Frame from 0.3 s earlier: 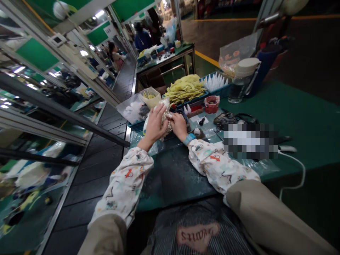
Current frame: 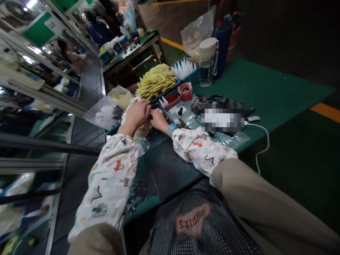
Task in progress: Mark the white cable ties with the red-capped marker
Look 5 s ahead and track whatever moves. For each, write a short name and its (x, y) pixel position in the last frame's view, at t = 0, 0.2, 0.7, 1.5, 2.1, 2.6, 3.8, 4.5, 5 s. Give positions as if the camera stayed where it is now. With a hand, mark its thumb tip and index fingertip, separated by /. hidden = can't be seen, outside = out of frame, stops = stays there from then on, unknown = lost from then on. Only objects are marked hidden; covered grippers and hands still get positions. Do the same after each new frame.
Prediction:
left hand: (150, 106)/(151, 103) (149, 110)/(149, 106) (124, 127)/(119, 115) (155, 139)/(140, 128) (149, 136)/(134, 131) (150, 132)/(140, 126) (144, 130)/(139, 129) (141, 129)/(135, 129) (144, 132)/(141, 131)
right hand: (146, 116)/(146, 117) (148, 119)/(145, 110) (137, 121)/(135, 111) (144, 119)/(135, 111) (147, 124)/(142, 123) (143, 119)/(139, 119) (146, 128)/(137, 123) (143, 133)/(144, 133) (143, 125)/(142, 125)

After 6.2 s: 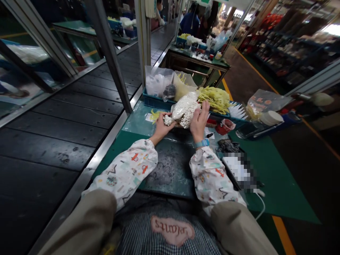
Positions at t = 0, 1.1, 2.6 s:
left hand: (174, 123)/(170, 115) (181, 110)/(186, 103) (181, 110)/(185, 104)
right hand: (197, 110)/(202, 101) (194, 113)/(198, 103) (189, 113)/(193, 103)

